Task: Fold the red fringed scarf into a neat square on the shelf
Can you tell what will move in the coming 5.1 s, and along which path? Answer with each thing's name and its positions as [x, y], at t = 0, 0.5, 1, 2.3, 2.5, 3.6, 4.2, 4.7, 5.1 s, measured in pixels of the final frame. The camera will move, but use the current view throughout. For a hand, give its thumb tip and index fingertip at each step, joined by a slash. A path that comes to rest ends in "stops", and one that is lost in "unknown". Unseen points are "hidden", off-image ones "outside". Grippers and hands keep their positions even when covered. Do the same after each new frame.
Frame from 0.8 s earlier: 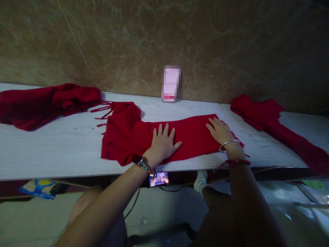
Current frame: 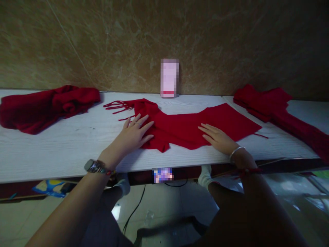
red fringed scarf: [177, 128] [181, 126] [180, 129] [179, 130] [178, 130] [174, 132] [170, 133] stops
left hand: [151, 135]/[153, 123] [154, 123]/[151, 108] [104, 127]/[100, 126] [96, 118]/[100, 115] [112, 120]/[106, 114] [119, 118]/[111, 105] [138, 110]/[143, 111] [113, 113]/[123, 112] [86, 84]/[89, 77]
right hand: [202, 136]/[195, 128] [180, 139]/[180, 124] [190, 136]/[184, 127] [185, 134]/[180, 128] [185, 134]/[180, 128] [178, 133]/[173, 125] [180, 135]/[169, 125] [180, 136]/[173, 134] [180, 135]/[174, 134]

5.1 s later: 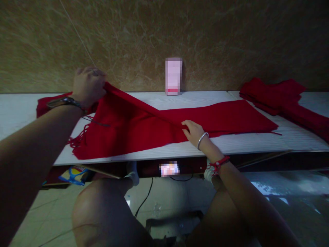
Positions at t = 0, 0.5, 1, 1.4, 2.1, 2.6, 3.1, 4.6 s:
left hand: [102, 86]/[103, 79] [82, 114]/[85, 113] [81, 125]/[85, 125] [116, 132]/[127, 127] [117, 144]/[122, 141] [149, 139]/[152, 129] [146, 137]/[151, 135] [152, 132]/[154, 123]
right hand: [184, 129]/[179, 128] [189, 131]/[178, 126] [187, 132]/[176, 128] [179, 132]/[170, 130] [182, 137]/[172, 134] [183, 137]/[171, 136] [184, 132]/[171, 127] [190, 143]/[181, 137]

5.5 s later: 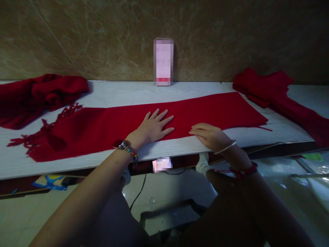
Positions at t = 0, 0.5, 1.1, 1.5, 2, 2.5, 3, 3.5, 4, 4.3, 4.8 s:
left hand: [172, 128]/[172, 117] [166, 121]/[161, 110] [164, 122]/[159, 111] unknown
right hand: [195, 131]/[186, 133] [189, 126]/[184, 116] [193, 123]/[190, 113] [193, 123]/[190, 115] [182, 125]/[178, 116] [195, 122]/[194, 112] [185, 124]/[183, 114] [169, 114]/[168, 103] [171, 112]/[169, 104] [190, 104]/[190, 98] [180, 132]/[174, 130]

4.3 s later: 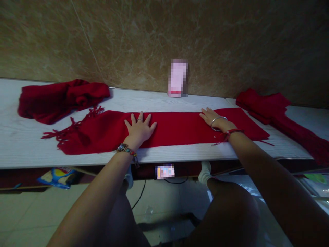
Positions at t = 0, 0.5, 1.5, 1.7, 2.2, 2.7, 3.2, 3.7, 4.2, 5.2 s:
left hand: [156, 122]/[149, 115] [171, 142]/[173, 132] [175, 141]/[175, 141] [175, 143]/[174, 142] [176, 138]/[174, 139] [177, 139]/[174, 142] [176, 141]/[174, 144] [177, 145]/[175, 148] [179, 147]/[175, 148] [183, 141]/[182, 130]
right hand: [198, 115]/[199, 109] [191, 140]/[185, 137] [195, 140]/[189, 142] [195, 141]/[189, 145] [197, 137]/[191, 140] [196, 139]/[190, 141] [196, 141]/[190, 145] [197, 144]/[192, 148] [197, 145]/[192, 149] [192, 139]/[188, 128]

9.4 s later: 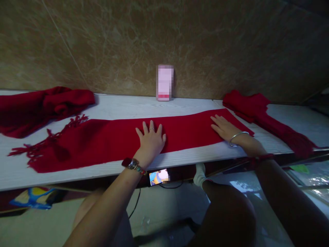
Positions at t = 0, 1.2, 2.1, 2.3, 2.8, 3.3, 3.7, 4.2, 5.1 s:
red fringed scarf: [160, 135] [158, 136] [161, 134] [163, 134] [164, 134] [165, 136] [168, 135] stops
left hand: [165, 134]/[161, 125] [180, 138]/[175, 128] [157, 134]/[151, 125] [158, 134]/[152, 125] [157, 134]/[152, 125] [102, 125]/[101, 120] [98, 119]/[101, 115] [84, 126]/[70, 116] [90, 129]/[96, 125]
right hand: [209, 126]/[208, 118] [224, 109]/[221, 106] [189, 128]/[184, 121] [206, 123]/[207, 116] [215, 125]/[217, 118] [151, 127]/[147, 118] [135, 131]/[130, 125] [137, 132]/[132, 126] [138, 132]/[133, 126]

